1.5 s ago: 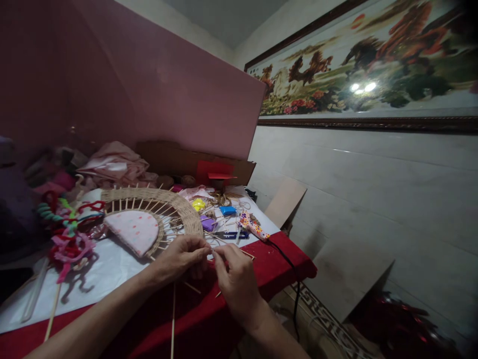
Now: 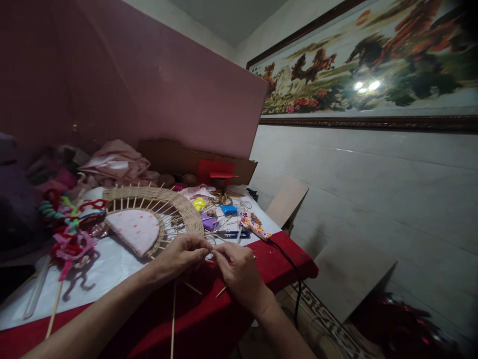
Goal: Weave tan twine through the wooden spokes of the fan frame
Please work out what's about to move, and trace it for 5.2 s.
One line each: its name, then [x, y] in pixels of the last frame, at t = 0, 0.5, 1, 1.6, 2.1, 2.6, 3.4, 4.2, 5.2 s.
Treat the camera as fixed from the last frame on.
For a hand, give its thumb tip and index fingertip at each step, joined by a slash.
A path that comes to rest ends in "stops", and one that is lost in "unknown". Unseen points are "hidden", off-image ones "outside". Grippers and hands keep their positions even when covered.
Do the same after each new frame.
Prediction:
right hand: [216, 251]/[211, 256] [219, 249]/[212, 252] [220, 251]/[216, 253] [220, 251]/[220, 257] [219, 252]/[217, 257] [225, 246]/[222, 246] [223, 251]/[218, 253] [220, 253]/[216, 256] [282, 336]/[282, 345]

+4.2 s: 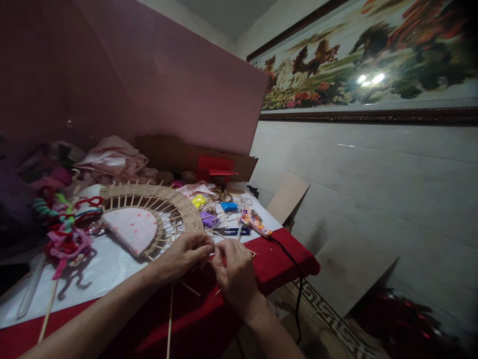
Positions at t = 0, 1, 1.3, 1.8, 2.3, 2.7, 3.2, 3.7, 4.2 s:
tan twine strand: [214, 248] [215, 250] [216, 252] [218, 253] [218, 254] [213, 256] [209, 266] [213, 263] [215, 261]
left hand: [216, 246]/[212, 257] [216, 248]/[213, 255] [217, 252]/[213, 258] [218, 254]/[215, 260] [217, 253]/[212, 261] [217, 251]/[213, 261] [169, 211]/[169, 207] [148, 230]/[139, 227] [146, 223]/[147, 216]
right hand: [219, 250]/[215, 254] [283, 333]/[283, 343] [273, 302]/[276, 317] [228, 245]/[226, 251] [242, 244]/[237, 238] [217, 257]/[211, 257] [217, 263]/[221, 277] stops

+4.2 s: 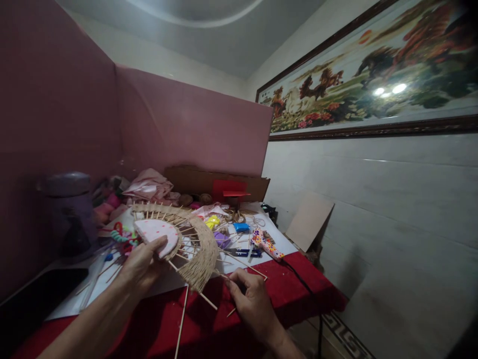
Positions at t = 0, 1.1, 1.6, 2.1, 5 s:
woven fan frame with wooden spokes: [181, 237] [182, 196] [181, 183] [179, 184] [221, 187]
tan twine strand: [224, 277] [238, 263] [233, 249] [231, 245] hidden
colorful pipe-cleaner ornament on a stick: [125, 241] [125, 241] [125, 241] [125, 241] [146, 166]
left hand: [170, 240]/[171, 234] [167, 210]/[165, 205] [165, 200]/[161, 188] [163, 202]/[162, 190] [158, 175]/[155, 176]
right hand: [229, 280]/[231, 293] [247, 267]/[247, 281] [277, 264]/[267, 254] [242, 189]/[239, 195] [234, 208]/[232, 209]

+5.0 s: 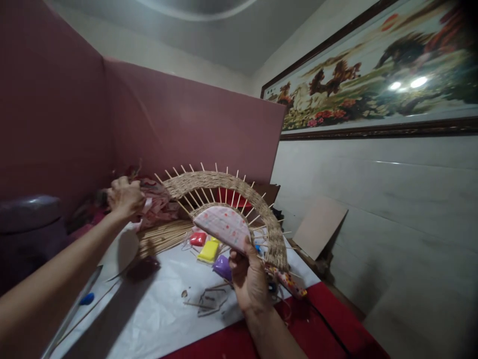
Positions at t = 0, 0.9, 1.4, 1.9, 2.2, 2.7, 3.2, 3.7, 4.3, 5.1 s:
woven fan frame with wooden spokes: [230, 207] [228, 210] [224, 212] [209, 216] [203, 221] [204, 229] [206, 232] [206, 233] [203, 226] [208, 235]
tan twine strand: hidden hidden hidden [266, 300] [268, 299] [274, 296] [268, 307] [267, 312] [264, 315] [268, 322]
colorful pipe-cleaner ornament on a stick: [131, 187] [120, 191] stops
left hand: [153, 190]/[150, 189] [113, 295]/[126, 296] [156, 287]/[160, 289] [220, 241]/[219, 249] [201, 239]/[200, 235] [190, 248]/[189, 235] [194, 249]/[194, 240] [196, 247]/[195, 243] [194, 244]/[195, 238] [199, 247]/[195, 241]
right hand: [248, 238]/[244, 237] [242, 245]/[242, 242] [240, 247]/[241, 245] [226, 251]/[222, 245] [202, 296]/[205, 281] [293, 277]/[283, 253] [272, 291]/[265, 283] [267, 303]/[259, 295] [274, 343]/[260, 322] [262, 338]/[250, 319]

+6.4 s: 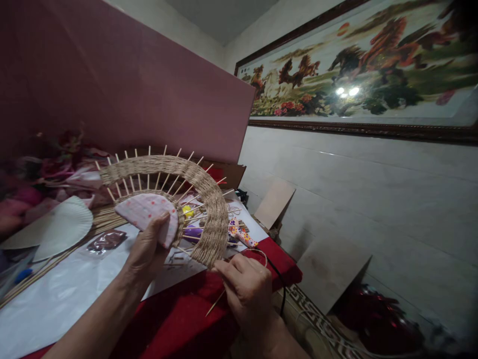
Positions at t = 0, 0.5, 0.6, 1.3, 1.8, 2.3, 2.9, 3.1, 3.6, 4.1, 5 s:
woven fan frame with wooden spokes: [175, 200] [176, 205] [177, 207] [185, 207] [187, 209] [189, 219] [194, 224] [196, 227] [199, 229] [202, 234] [200, 237]
tan twine strand: [217, 266] [225, 265] [226, 264] [236, 247] [234, 244] [242, 247] [246, 235] [246, 236] [249, 235] [251, 225] [249, 224]
left hand: [170, 217]/[168, 212] [171, 217]/[167, 212] [170, 217]/[167, 212] [178, 220]/[177, 215] [180, 221]/[179, 216] [180, 224]/[181, 221] [184, 227]/[185, 225] [186, 228]/[185, 227] [188, 231]/[190, 227] [188, 233]/[187, 229] [184, 237]/[189, 237]
right hand: [221, 269]/[217, 268] [230, 263]/[225, 266] [231, 261]/[226, 264] [239, 247]/[241, 256] [235, 243]/[237, 250] [244, 244]/[244, 251] [249, 234]/[247, 238] [250, 234]/[249, 237] [247, 232]/[248, 239] [254, 223]/[252, 227] [246, 220]/[247, 227]

